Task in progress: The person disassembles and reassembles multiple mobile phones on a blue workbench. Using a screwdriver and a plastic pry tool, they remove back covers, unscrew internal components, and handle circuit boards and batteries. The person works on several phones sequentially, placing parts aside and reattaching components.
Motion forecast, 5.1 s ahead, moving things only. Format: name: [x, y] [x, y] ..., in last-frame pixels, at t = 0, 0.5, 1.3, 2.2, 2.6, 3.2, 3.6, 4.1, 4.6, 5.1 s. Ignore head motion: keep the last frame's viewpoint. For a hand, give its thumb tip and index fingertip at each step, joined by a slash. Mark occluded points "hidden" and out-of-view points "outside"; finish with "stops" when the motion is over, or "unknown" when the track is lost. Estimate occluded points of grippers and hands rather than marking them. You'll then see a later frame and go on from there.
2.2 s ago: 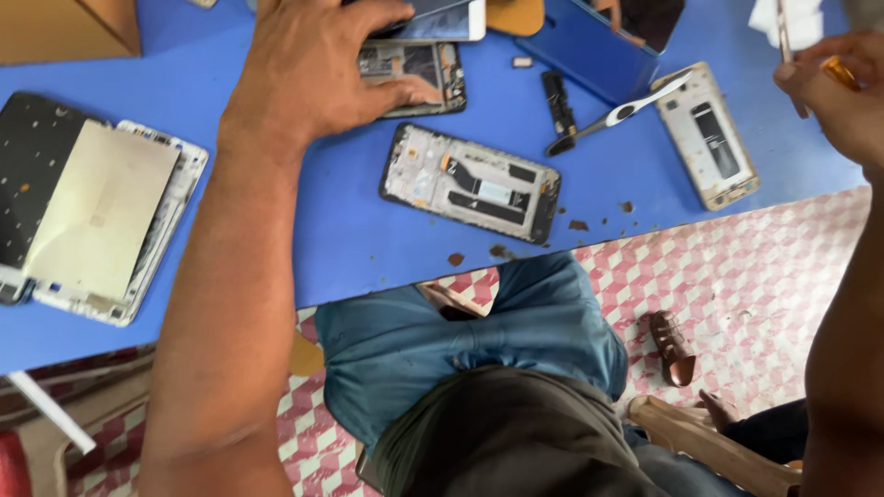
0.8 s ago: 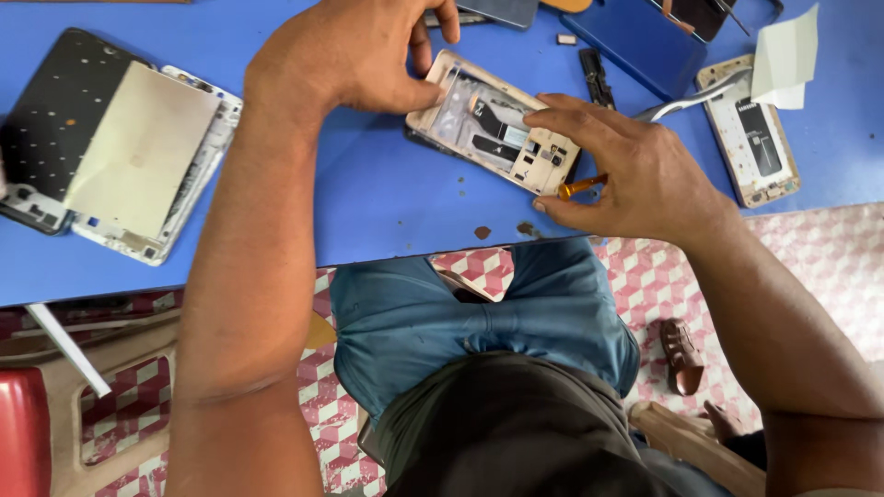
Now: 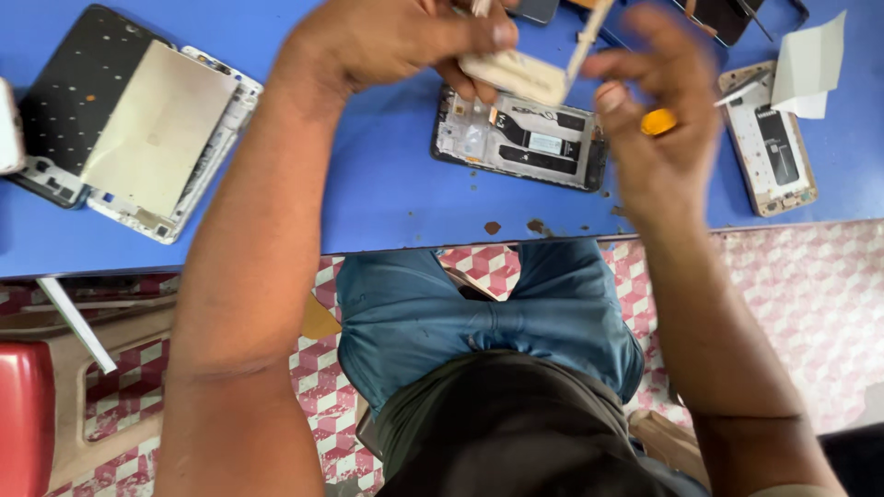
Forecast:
orange precision screwdriver: [659, 121] [603, 182] [593, 146] [625, 150] [631, 151] [607, 121] outside outside outside outside
gold phone midframe: [532, 41] [533, 77] [519, 147] [536, 144] [544, 135] [567, 121] outside outside outside outside
black phone chassis with silver interior: [519, 138] [519, 138] [519, 138] [529, 151] [538, 143] [559, 129] outside outside outside outside
dark blue-grey phone back cover: [532, 8] [532, 8] [532, 8] [532, 8] [532, 8] [532, 8] [532, 8] [532, 8] outside outside
left hand: [512, 34]/[512, 29] [510, 105]/[521, 25] [479, 81]/[487, 29] [467, 180]/[494, 86] [474, 173]/[495, 89] [473, 158]/[510, 61] [471, 14]/outside [430, 24]/outside outside outside
right hand: [610, 89]/[642, 32] [568, 119]/[572, 96] [545, 211]/[568, 100] [569, 217]/[608, 110] [570, 215]/[615, 107] [555, 186]/[595, 65] [603, 23]/outside outside [521, 13]/outside outside

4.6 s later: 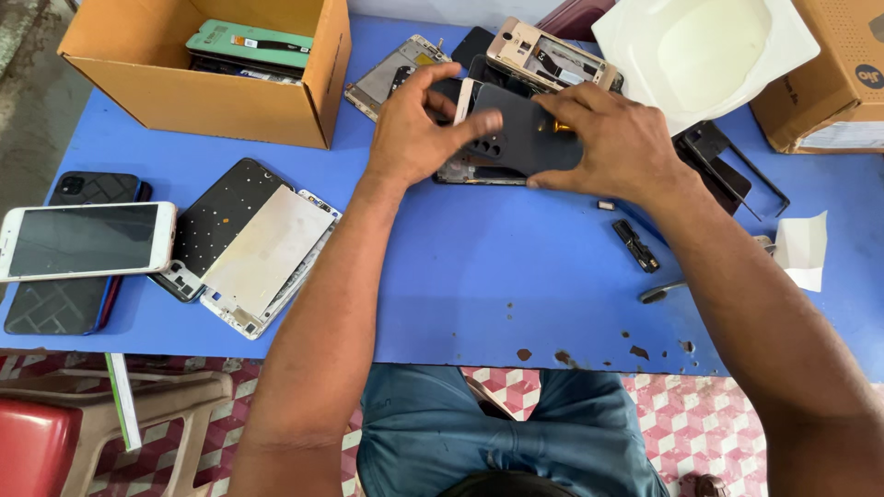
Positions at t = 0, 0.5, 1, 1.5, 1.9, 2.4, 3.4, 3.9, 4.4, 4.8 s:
orange precision screwdriver: [562, 127] [591, 30] [604, 176] [599, 306] [607, 290] [599, 263] [575, 85] [513, 209] [651, 222] [634, 229]
dark blue-grey phone back cover: [525, 133] [549, 37] hidden hidden hidden hidden [540, 63] [540, 63] hidden hidden
gold-bezel phone display with silver backing: [508, 121] [511, 144] [533, 195] [529, 285] [533, 284] [540, 273] [540, 57] [554, 66] hidden hidden
black phone chassis with copper flex cable: [490, 170] [490, 170] [490, 170] [490, 170] [490, 170] [490, 170] [490, 170] [479, 193] [521, 271] [531, 266]
left hand: [491, 128]/[454, 76] [476, 130]/[467, 99] [497, 169]/[494, 133] [508, 262]/[521, 231] [498, 279]/[520, 243] [521, 219]/[523, 192] [444, 137]/[434, 116] [436, 127]/[427, 117] [520, 269]/[511, 228] [516, 272]/[507, 242]
right hand: [533, 186]/[538, 94] [565, 88]/[568, 11] [581, 205]/[588, 175] [557, 333]/[572, 282] [568, 322]/[579, 256] [576, 320]/[583, 247] [580, 106]/[565, 72] [506, 213]/[496, 202] [656, 201]/[628, 208] [618, 242]/[668, 188]

